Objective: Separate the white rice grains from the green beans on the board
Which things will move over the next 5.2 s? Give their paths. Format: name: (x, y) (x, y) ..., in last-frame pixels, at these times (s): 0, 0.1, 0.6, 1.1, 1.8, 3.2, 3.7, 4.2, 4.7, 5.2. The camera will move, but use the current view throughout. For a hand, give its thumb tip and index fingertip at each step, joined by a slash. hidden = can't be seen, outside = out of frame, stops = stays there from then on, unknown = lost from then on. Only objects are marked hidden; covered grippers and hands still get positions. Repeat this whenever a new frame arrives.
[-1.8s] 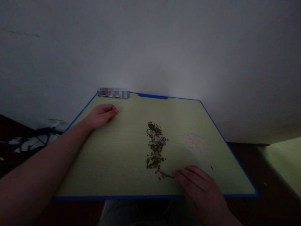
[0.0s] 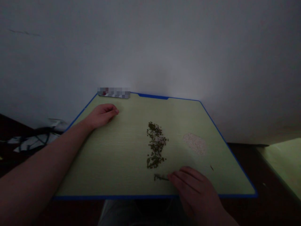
small metal blade tool: (162, 178) (163, 177) (161, 181) (157, 177) (146, 187) (155, 188) (162, 203) (165, 193) (163, 205) (150, 180)
right hand: (183, 183)/(168, 177) (183, 183)/(168, 177) (183, 189)/(168, 182) (178, 184)/(164, 178) (160, 195)/(152, 188) (174, 194)/(161, 190) (184, 217)/(169, 206) (190, 202)/(176, 193) (187, 219)/(170, 209) (162, 205)/(151, 192)

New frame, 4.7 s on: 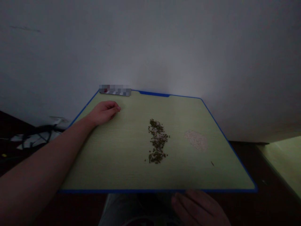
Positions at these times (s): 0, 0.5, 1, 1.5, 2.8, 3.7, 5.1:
small metal blade tool: (166, 198) (152, 174) (164, 175) (166, 174) (167, 176) (165, 182) (169, 172)
right hand: (188, 210)/(172, 202) (164, 198)/(153, 186) (185, 199)/(170, 186) (187, 195)/(172, 183) (187, 196)/(173, 185) (186, 204)/(171, 194) (187, 192)/(173, 182)

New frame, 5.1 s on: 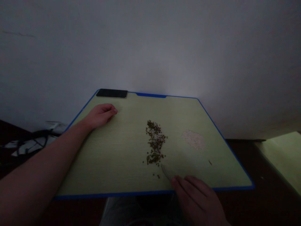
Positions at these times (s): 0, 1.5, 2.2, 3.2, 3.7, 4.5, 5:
small metal blade tool: (166, 173) (156, 177) (158, 173) (163, 170) (172, 166) (176, 165) (173, 156)
right hand: (185, 192)/(171, 182) (172, 194)/(162, 185) (174, 191)/(163, 183) (177, 190)/(166, 180) (185, 184)/(176, 177) (189, 182)/(179, 174) (183, 171)/(177, 164)

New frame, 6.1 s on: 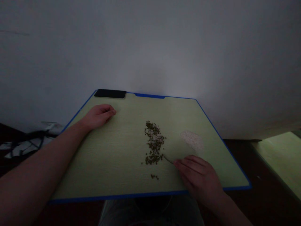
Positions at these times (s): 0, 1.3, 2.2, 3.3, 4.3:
small metal blade tool: (168, 160) (169, 165) (169, 171) (166, 165) (168, 168)
right hand: (183, 170)/(174, 166) (187, 171)/(175, 168) (187, 183)/(176, 180) (183, 176)/(173, 172) (183, 178)/(175, 174)

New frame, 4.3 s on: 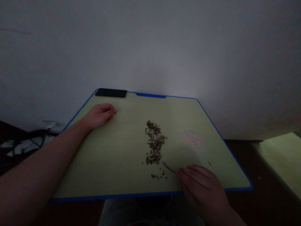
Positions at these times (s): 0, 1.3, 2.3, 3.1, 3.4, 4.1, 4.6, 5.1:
small metal blade tool: (169, 168) (168, 161) (170, 170) (167, 172) (175, 160) (168, 160) (188, 144) (169, 166)
right hand: (184, 178)/(176, 175) (182, 172)/(172, 167) (187, 179)/(177, 174) (183, 185)/(173, 181) (189, 173)/(180, 168) (183, 169)/(173, 164) (195, 158)/(189, 152) (187, 175)/(174, 170)

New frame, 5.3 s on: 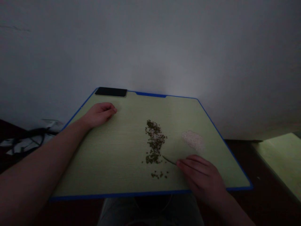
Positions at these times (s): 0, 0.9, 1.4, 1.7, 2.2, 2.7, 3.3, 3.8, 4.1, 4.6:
small metal blade tool: (169, 161) (167, 168) (167, 168) (168, 169) (165, 172) (168, 175) (166, 168) (161, 172) (160, 171) (159, 174)
right hand: (187, 169)/(174, 165) (187, 174)/(175, 171) (186, 173)/(174, 171) (187, 176)/(175, 173) (186, 178)/(174, 176) (188, 181)/(175, 178) (182, 181)/(172, 177) (178, 181)/(167, 176) (180, 182)/(167, 177) (176, 182)/(165, 178)

